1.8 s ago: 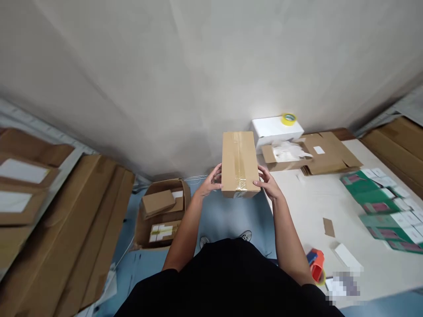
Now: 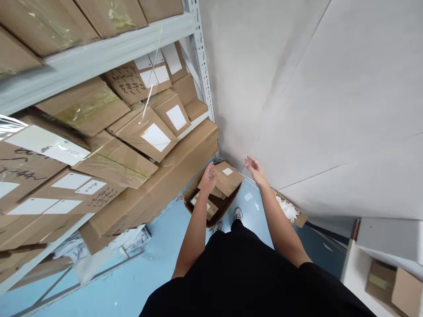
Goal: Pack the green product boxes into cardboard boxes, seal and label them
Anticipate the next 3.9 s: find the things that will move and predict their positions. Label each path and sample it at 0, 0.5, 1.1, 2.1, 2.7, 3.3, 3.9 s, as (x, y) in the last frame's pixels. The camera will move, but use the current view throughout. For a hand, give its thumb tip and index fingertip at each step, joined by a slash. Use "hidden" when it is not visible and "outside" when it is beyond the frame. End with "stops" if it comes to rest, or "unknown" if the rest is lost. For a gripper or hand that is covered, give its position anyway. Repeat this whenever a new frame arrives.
left hand: (220, 173)/(212, 162) (243, 185)/(244, 172) (370, 303)/(372, 281) outside outside unknown
right hand: (245, 164)/(245, 156) (267, 201)/(274, 191) outside outside outside outside outside

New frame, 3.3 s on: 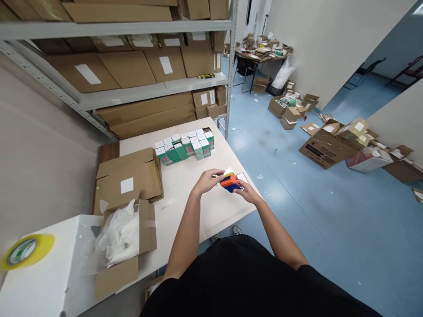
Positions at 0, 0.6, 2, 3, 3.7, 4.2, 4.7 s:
orange and blue tape dispenser: (231, 181) (230, 189) (178, 196) (53, 294) (37, 300) stops
left hand: (225, 176)/(226, 174) (221, 178)/(221, 179) (129, 239)/(112, 233) outside (49, 287)/(56, 270) (149, 198)/(151, 191) (180, 168)/(178, 165)
right hand: (233, 190)/(231, 184) (234, 196)/(231, 192) (184, 204)/(183, 196) (65, 295)/(61, 293) (103, 248)/(95, 238) (180, 190)/(180, 181) (192, 159)/(192, 153)

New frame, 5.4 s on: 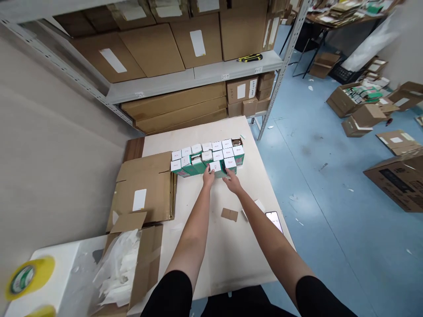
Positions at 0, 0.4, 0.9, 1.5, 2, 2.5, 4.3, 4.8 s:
green product box with white lid: (215, 169) (209, 180) (194, 214) (200, 245) (198, 252) stops
left hand: (215, 168)/(211, 164) (208, 182)/(204, 178) (190, 219)/(187, 211) (200, 256)/(197, 236) (197, 263)/(198, 243) (202, 257)/(193, 242) (191, 238)/(184, 228) (200, 247)/(197, 234)
right hand: (222, 177)/(224, 168) (210, 181)/(210, 174) (194, 220)/(196, 208) (200, 251)/(205, 244) (204, 269)/(202, 249) (201, 266)/(203, 237) unknown

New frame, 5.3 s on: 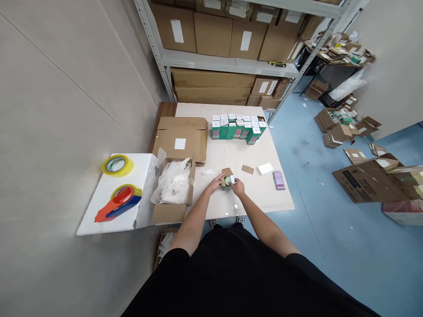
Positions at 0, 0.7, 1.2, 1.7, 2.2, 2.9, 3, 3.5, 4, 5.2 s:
light green tumbler: (227, 180) (227, 180) (229, 180) (238, 172) (253, 150) (285, 140) (287, 140) (294, 140) (290, 139) (294, 144)
left hand: (225, 181)/(225, 174) (228, 177)/(226, 173) (227, 179)/(226, 174) (226, 176)/(223, 169) (225, 150)/(224, 144) (268, 130)/(246, 109) (276, 132)/(253, 108) (284, 128)/(259, 104) (287, 134)/(261, 104) (287, 133)/(254, 105)
right hand: (230, 183)/(231, 182) (237, 177)/(238, 175) (227, 186)/(229, 178) (237, 174)/(237, 162) (261, 148)/(261, 135) (275, 152)/(263, 151) (274, 153)/(263, 151) (279, 160)/(274, 148) (276, 158)/(267, 149) (280, 163)/(278, 140)

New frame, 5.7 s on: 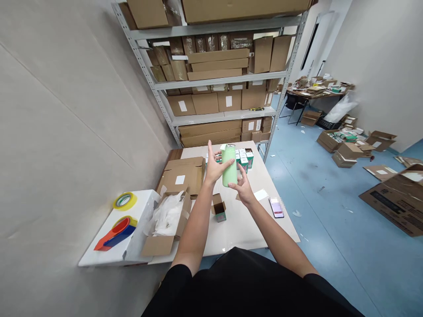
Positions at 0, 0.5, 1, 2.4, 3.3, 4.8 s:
light green tumbler: (229, 166) (229, 167) (226, 166) (229, 170) (228, 169) (219, 209)
left hand: (234, 160)/(207, 141) (232, 159)/(204, 142) (228, 158)/(205, 143) (232, 162)/(212, 143) (226, 160)/(211, 147) (220, 214)/(218, 203)

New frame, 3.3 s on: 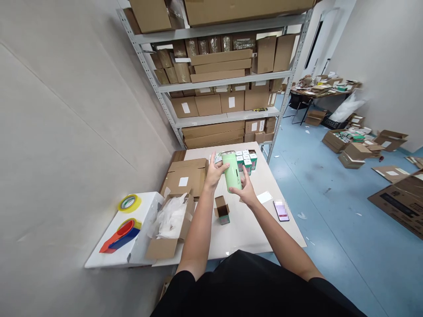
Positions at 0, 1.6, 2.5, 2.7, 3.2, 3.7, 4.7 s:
light green tumbler: (232, 172) (223, 211) (223, 213) (222, 214) (222, 214) hidden hidden
left hand: (230, 163)/(214, 150) (224, 217)/(222, 205) (219, 211)/(217, 206) (217, 208)/(219, 208) (221, 211)/(220, 208) (219, 213)/(221, 208) (221, 216)/(222, 211)

